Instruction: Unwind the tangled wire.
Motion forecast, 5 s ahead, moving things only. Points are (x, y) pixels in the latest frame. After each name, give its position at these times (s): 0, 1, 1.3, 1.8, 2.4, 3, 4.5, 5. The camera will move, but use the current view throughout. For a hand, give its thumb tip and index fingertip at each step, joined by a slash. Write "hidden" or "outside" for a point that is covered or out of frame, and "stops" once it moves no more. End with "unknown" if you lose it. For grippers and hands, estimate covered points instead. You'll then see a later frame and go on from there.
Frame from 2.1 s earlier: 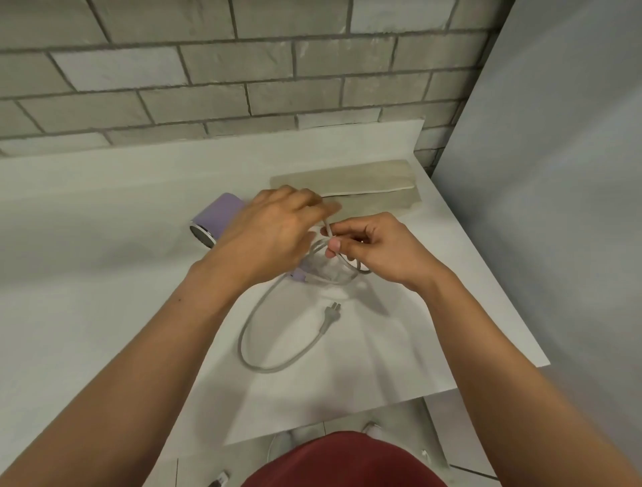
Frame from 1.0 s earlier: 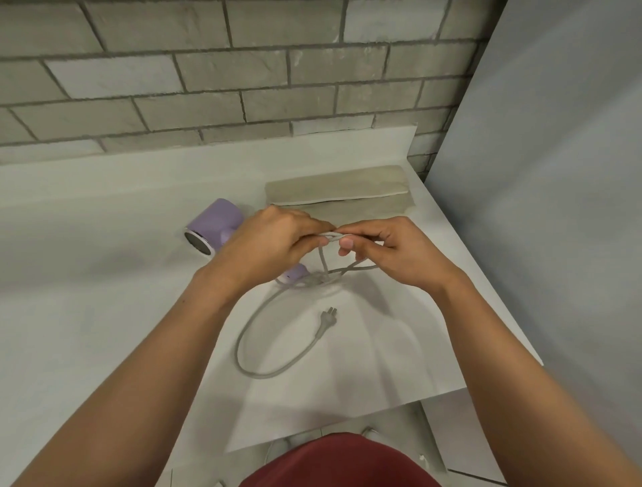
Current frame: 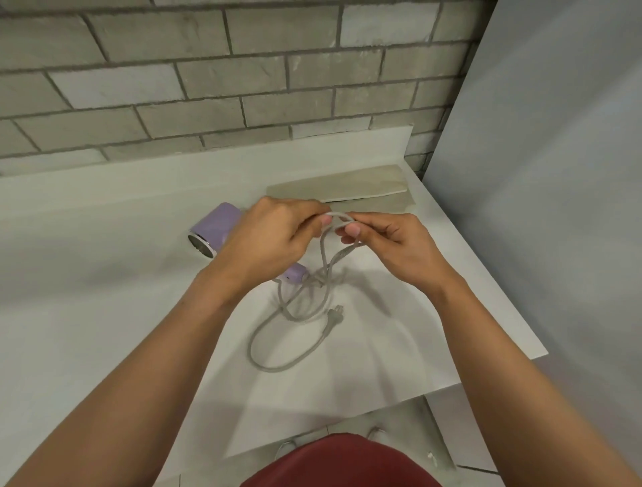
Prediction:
grey power cord with plug: (321, 278) (310, 281) (315, 274) (311, 289) (314, 284) (308, 299) (301, 307) (305, 307)
left hand: (327, 213)/(330, 220) (311, 204)/(316, 215) (235, 159)/(248, 172) (305, 226)/(303, 230) (229, 200)/(245, 217) (318, 234)/(309, 242) (265, 158)/(288, 185) (332, 193)/(356, 185)
right hand: (351, 224)/(337, 218) (325, 239)/(314, 231) (337, 229)/(327, 227) (329, 239)/(319, 238) (340, 238)/(329, 238) (336, 250)/(323, 239) (397, 239)/(382, 245) (429, 253)/(418, 228)

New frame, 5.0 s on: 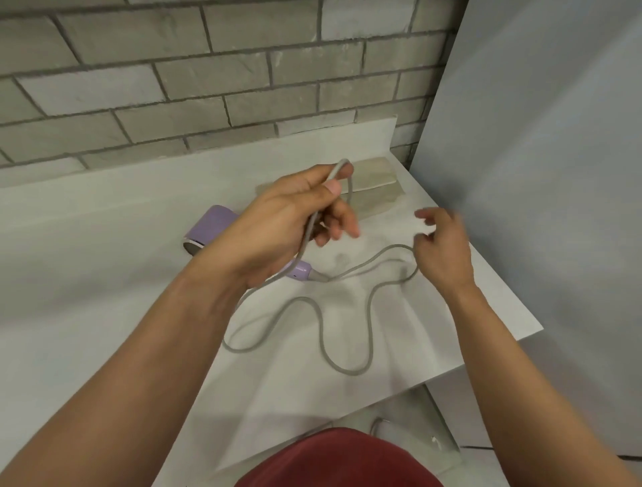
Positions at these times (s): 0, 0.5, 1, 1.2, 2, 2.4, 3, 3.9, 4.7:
grey power cord with plug: (313, 301) (323, 295) (371, 263) (375, 264) (369, 280) (347, 256) (342, 236) (336, 204) (329, 283)
left hand: (333, 185)/(354, 175) (344, 195)/(352, 215) (316, 315)/(313, 324) (288, 267)/(316, 256) (408, 169)/(401, 170) (401, 154)/(384, 149) (350, 149)/(340, 155) (210, 212)/(237, 235) (313, 207)/(331, 210)
right hand: (426, 240)/(413, 216) (361, 204)/(357, 221) (477, 163)/(451, 162) (478, 183)/(453, 182) (476, 241)/(464, 233) (349, 278)/(345, 286) (323, 229)/(323, 256) (384, 215)/(388, 227) (346, 275)/(338, 273)

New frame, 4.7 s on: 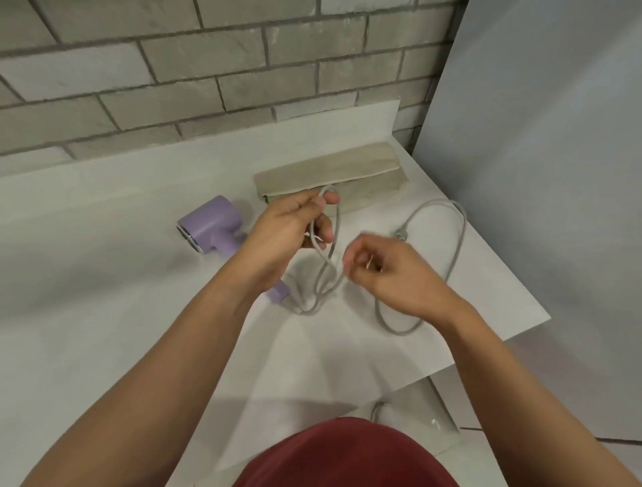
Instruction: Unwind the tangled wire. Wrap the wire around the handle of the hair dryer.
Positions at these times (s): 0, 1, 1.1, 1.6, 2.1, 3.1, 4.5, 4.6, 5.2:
purple hair dryer: (225, 240) (225, 240) (225, 240) (213, 262) (190, 237) (249, 212) (258, 231) (261, 231) (221, 230)
grey power cord with plug: (336, 278) (335, 291) (333, 294) (350, 280) (355, 286) (364, 278) (422, 263) (419, 263) (428, 286)
left hand: (318, 199)/(337, 201) (249, 229)/(266, 219) (232, 257)/(260, 243) (254, 283)/(267, 269) (266, 249)/(270, 221) (281, 210)/(328, 170) (281, 224)/(339, 181) (282, 225)/(340, 185) (262, 213)/(308, 177)
right hand: (353, 270)/(345, 268) (302, 278)/(310, 267) (302, 276)/(314, 268) (309, 264)/(307, 270) (290, 255)/(302, 219) (335, 194)/(336, 192) (336, 200)/(341, 199) (342, 207)/(340, 206) (333, 214)/(320, 213)

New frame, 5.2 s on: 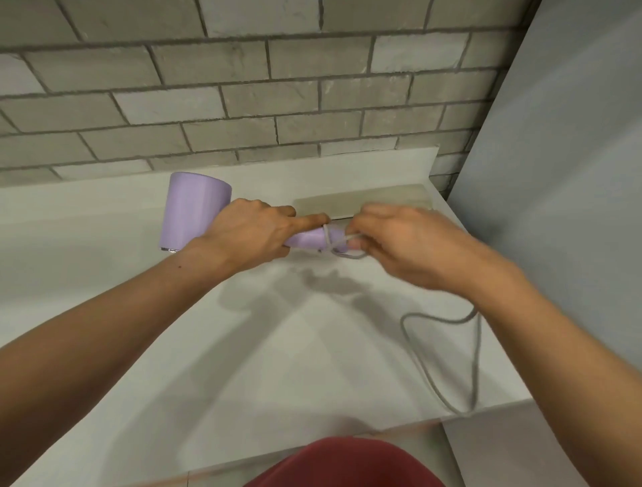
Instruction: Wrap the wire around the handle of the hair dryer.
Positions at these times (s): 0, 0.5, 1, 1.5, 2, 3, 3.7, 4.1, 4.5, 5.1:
purple hair dryer: (246, 229) (270, 232) (270, 224) (253, 217) (263, 237) (258, 237) (275, 245) (284, 245) (288, 252) (306, 257)
grey power cord with plug: (426, 316) (395, 290) (401, 288) (412, 328) (404, 276) (377, 313) (393, 339) (396, 339) (397, 340) (406, 325)
left hand: (290, 231)/(334, 205) (294, 246)/(346, 221) (298, 237)/(338, 204) (295, 222)/(333, 186) (335, 268)/(334, 235) (328, 276)/(297, 250) (332, 297)/(314, 244) (275, 222)/(238, 193) (273, 240)/(268, 225) (278, 239)/(281, 230)
right hand: (348, 238)/(337, 236) (349, 203)/(337, 200) (345, 223)/(334, 230) (332, 274)/(318, 258) (351, 216)/(350, 209) (325, 312)/(328, 211) (320, 301)/(334, 272) (333, 302)/(348, 275) (329, 314)/(346, 283) (365, 269)/(350, 264)

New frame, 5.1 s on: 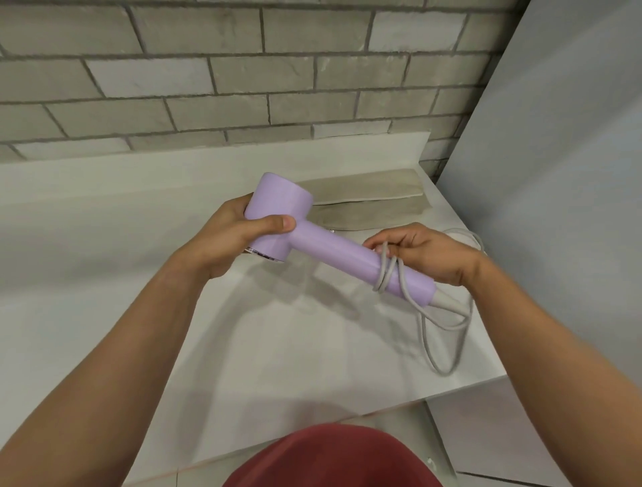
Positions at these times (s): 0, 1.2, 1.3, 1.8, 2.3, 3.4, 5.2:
purple hair dryer: (316, 241) (305, 229) (303, 225) (294, 203) (292, 201) (300, 214) (309, 203)
grey power cord with plug: (416, 306) (373, 255) (372, 253) (369, 222) (364, 217) (383, 251) (381, 219)
left hand: (290, 222)/(288, 213) (279, 209)/(273, 198) (271, 208)/(270, 198) (258, 188)/(258, 181) (267, 183)/(254, 176) (258, 194)/(260, 187) (273, 182)/(272, 178)
right hand: (373, 253)/(359, 247) (386, 187)/(383, 182) (384, 187)/(377, 179) (340, 257)/(327, 255) (357, 276)/(335, 272) (359, 216)/(346, 208) (336, 235)/(338, 257)

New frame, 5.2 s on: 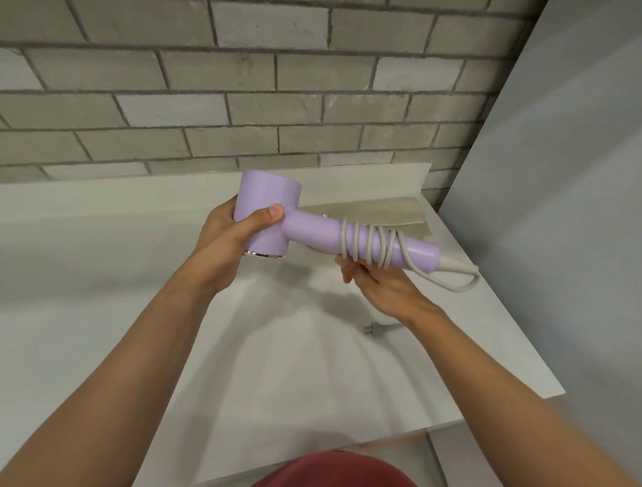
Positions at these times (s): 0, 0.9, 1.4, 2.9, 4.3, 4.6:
purple hair dryer: (311, 230) (305, 249) (315, 252) (328, 257) (324, 255) (328, 266)
grey power cord with plug: (379, 247) (363, 280) (373, 286) (375, 287) (361, 284) (370, 295)
left hand: (277, 210)/(277, 206) (291, 229)/(273, 214) (281, 228)/(285, 218) (310, 236)/(302, 220) (318, 244)/(295, 216) (316, 249)/(303, 232)
right hand: (336, 261)/(337, 282) (363, 245)/(356, 247) (359, 232)/(345, 223) (375, 212)/(361, 204) (356, 260)/(356, 271) (359, 245)/(354, 243)

